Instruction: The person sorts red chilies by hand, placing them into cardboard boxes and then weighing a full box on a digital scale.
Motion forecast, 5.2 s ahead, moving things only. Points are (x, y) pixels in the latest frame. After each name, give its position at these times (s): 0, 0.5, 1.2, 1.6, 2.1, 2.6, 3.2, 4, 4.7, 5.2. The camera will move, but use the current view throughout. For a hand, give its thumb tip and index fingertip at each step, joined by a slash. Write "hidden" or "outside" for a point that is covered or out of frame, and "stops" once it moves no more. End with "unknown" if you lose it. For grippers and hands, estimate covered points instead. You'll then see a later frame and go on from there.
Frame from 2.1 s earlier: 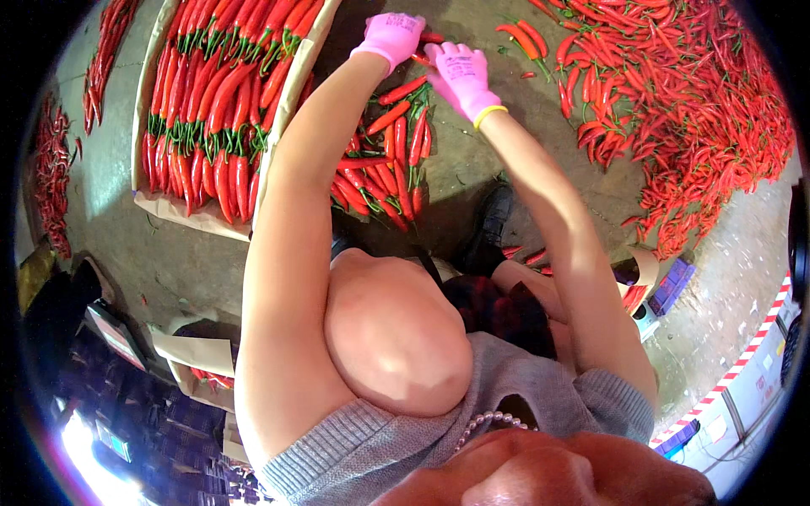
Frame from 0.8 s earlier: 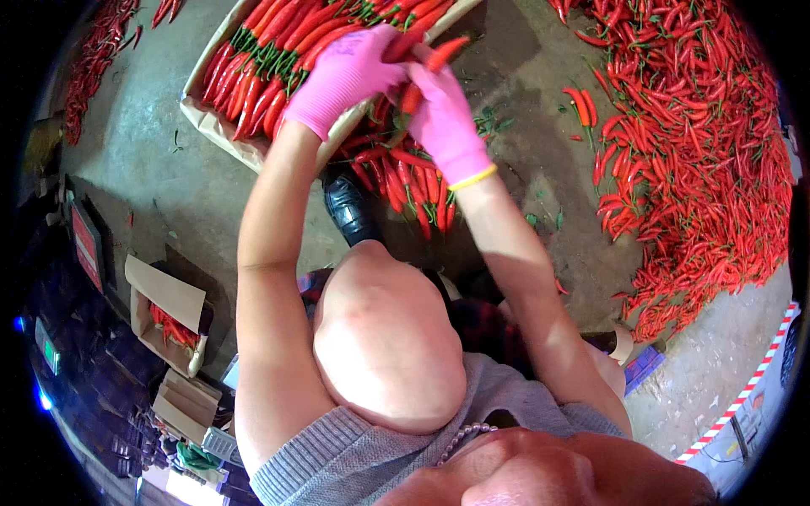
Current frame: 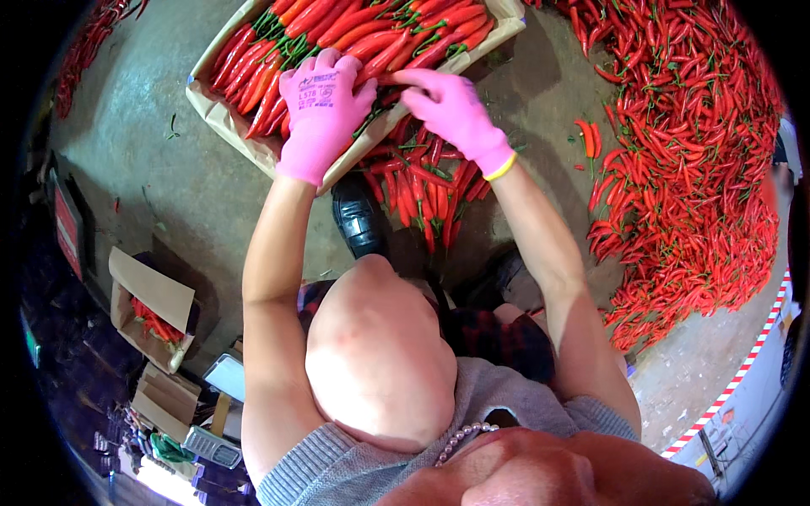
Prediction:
orange-red chili with green stem: (395, 80) hidden hidden (438, 34) (439, 33) (450, 20) (462, 5) (463, 31) stops
left hand: (371, 80)/(351, 67) (389, 60)/(377, 32) (380, 113)/(367, 110) (382, 104)/(367, 106) (382, 90)/(365, 100) (407, 72)/(386, 76) (362, 120)/(345, 121) (362, 117)/(352, 114) (349, 83)/(337, 81) (290, 94)/(282, 86)
right hand: (408, 93)/(400, 78) (421, 64)/(417, 61) (438, 83)/(433, 71) (442, 58)/(445, 46) (443, 52)/(445, 41) (442, 48)/(448, 37) (429, 39)/(423, 34) (384, 77)/(375, 67) (458, 24)/(448, 10) (386, 58)/(380, 48)

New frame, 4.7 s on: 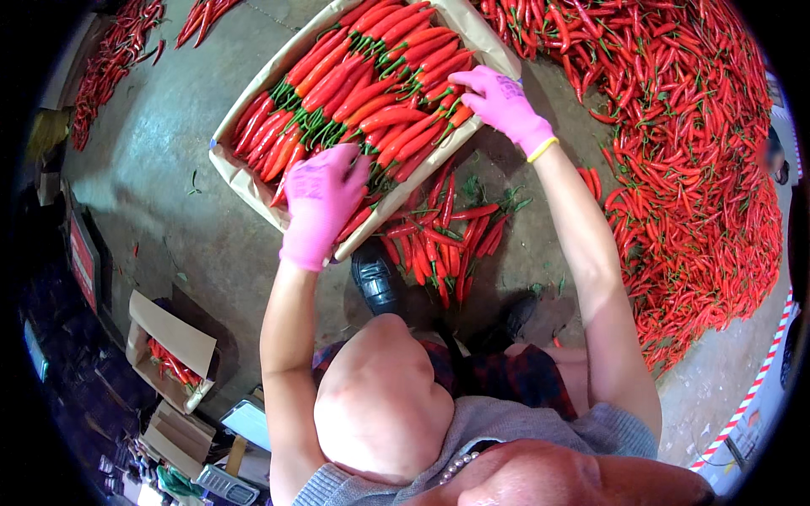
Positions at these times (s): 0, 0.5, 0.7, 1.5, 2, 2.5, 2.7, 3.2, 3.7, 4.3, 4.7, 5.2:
left hand: (366, 159)/(354, 156) (312, 169)/(304, 160) (308, 176)/(301, 166) (336, 153)/(326, 152) (350, 166)/(345, 156) (343, 154)/(333, 157) (350, 141)/(339, 147) (328, 156)/(318, 150) (297, 111)/(289, 108) (294, 342)/(301, 351) (309, 375)/(319, 376) (330, 389)/(340, 389)
right hand: (461, 91)/(451, 77) (397, 130)/(391, 120) (391, 114)/(383, 104) (393, 90)/(390, 79) (402, 130)/(379, 99) (455, 152)/(451, 138) (408, 125)/(408, 114) (391, 135)/(386, 125) (541, 232)/(535, 216) (583, 265)/(572, 253) (590, 274)/(590, 242) (619, 302)/(620, 295)

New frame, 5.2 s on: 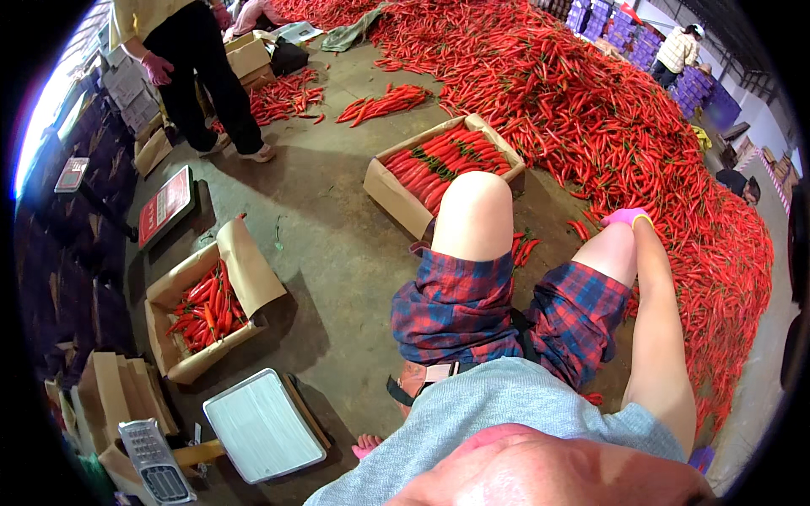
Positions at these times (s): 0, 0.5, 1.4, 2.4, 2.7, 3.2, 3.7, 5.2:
left hand: (349, 442)/(361, 444) (356, 446)/(365, 433) (354, 436)/(366, 435) (357, 442)/(369, 440) (386, 434)/(406, 438) (428, 365)/(436, 374) (432, 337)/(434, 352) (449, 284)/(441, 294)
right hand: (601, 223)/(606, 232) (597, 216)/(599, 222) (585, 195)/(586, 202) (572, 216)/(577, 221) (551, 229)/(548, 232) (519, 166)/(509, 159) (443, 304)/(429, 301) (469, 295)/(462, 293)

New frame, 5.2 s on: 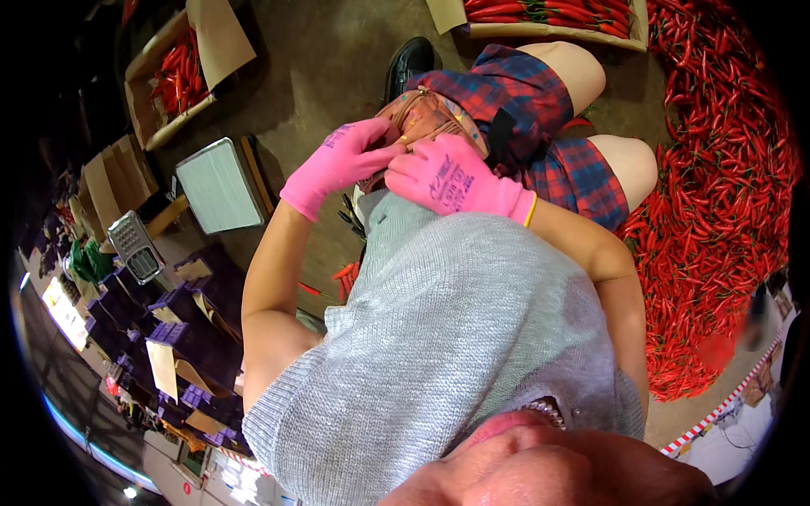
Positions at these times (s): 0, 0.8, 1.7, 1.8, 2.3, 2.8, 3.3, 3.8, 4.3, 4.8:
blue packet with white tissues: hidden (406, 132) (409, 157) (417, 162) (414, 155) (399, 159) (399, 159) (399, 159) (399, 159) (392, 113)
left hand: (403, 149)/(391, 149) (377, 104)/(380, 108) (365, 104)/(353, 110) (369, 104)/(354, 114) (375, 99)/(364, 104) (375, 102)/(363, 108) (371, 109)/(360, 117) (392, 124)/(379, 126) (383, 110)/(374, 110) (394, 85)/(396, 89)
right hand: (411, 183)/(404, 177) (468, 180)/(463, 175) (454, 161)/(448, 154) (459, 158)/(456, 154) (449, 147)/(452, 144) (435, 141)/(434, 130) (422, 141)/(417, 127) (421, 136)/(421, 126) (422, 131)/(416, 118) (416, 111)/(409, 93)

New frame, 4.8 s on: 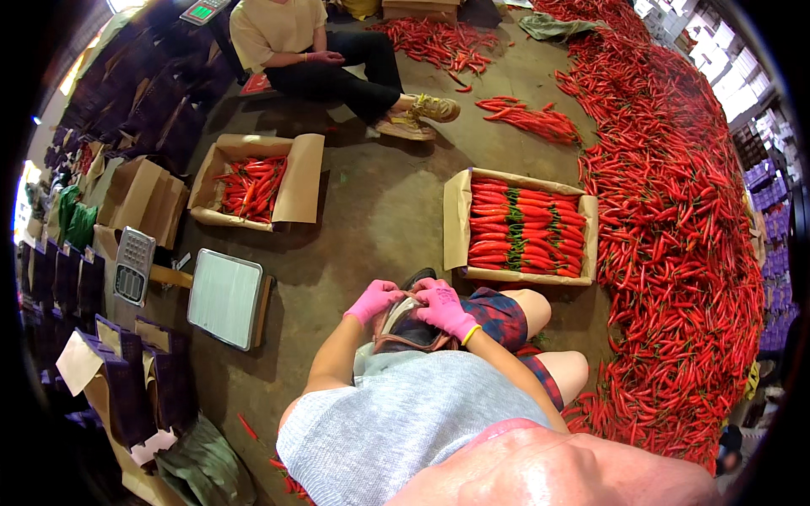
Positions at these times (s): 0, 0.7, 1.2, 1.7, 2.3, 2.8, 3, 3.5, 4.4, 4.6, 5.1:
blue packet with white tissues: (402, 310) (429, 282) (480, 240) (416, 296) (407, 341) hidden hidden hidden hidden hidden hidden
left hand: (403, 295)/(402, 298) (400, 296)/(400, 289) (400, 294)/(397, 287) (393, 295)/(392, 291) (401, 304)/(395, 299) (405, 314)/(398, 311) (398, 320)/(394, 316) (425, 302)/(422, 298) (435, 288)/(429, 287) (389, 297)/(384, 298) (366, 322)/(365, 331)
right hand: (416, 316)/(414, 302) (459, 296)/(461, 294) (503, 250)/(503, 248) (440, 309)/(446, 304) (423, 342)/(423, 341) (421, 343)/(419, 330) (414, 336)/(415, 332) (406, 308)/(410, 302) (482, 337)/(486, 326) (439, 330)/(438, 316) (372, 341)/(372, 325)

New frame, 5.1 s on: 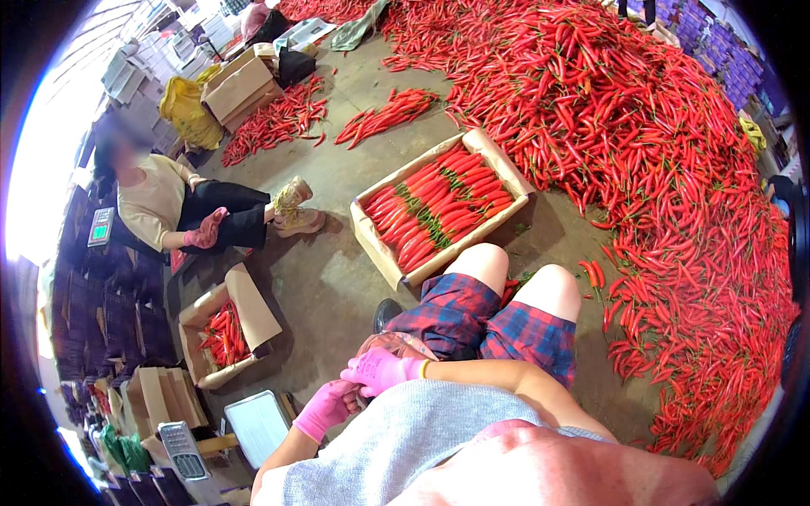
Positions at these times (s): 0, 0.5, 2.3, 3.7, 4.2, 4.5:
left hand: (350, 380)/(355, 387) (373, 387)/(368, 380) (306, 298)/(310, 289) (394, 247)/(383, 247) (407, 259)/(399, 259) (398, 253)/(396, 247)
right hand: (363, 391)/(357, 379) (362, 381)/(360, 375) (512, 386)/(512, 356) (436, 305)/(431, 297) (404, 220)/(402, 214) (424, 205)/(423, 197)

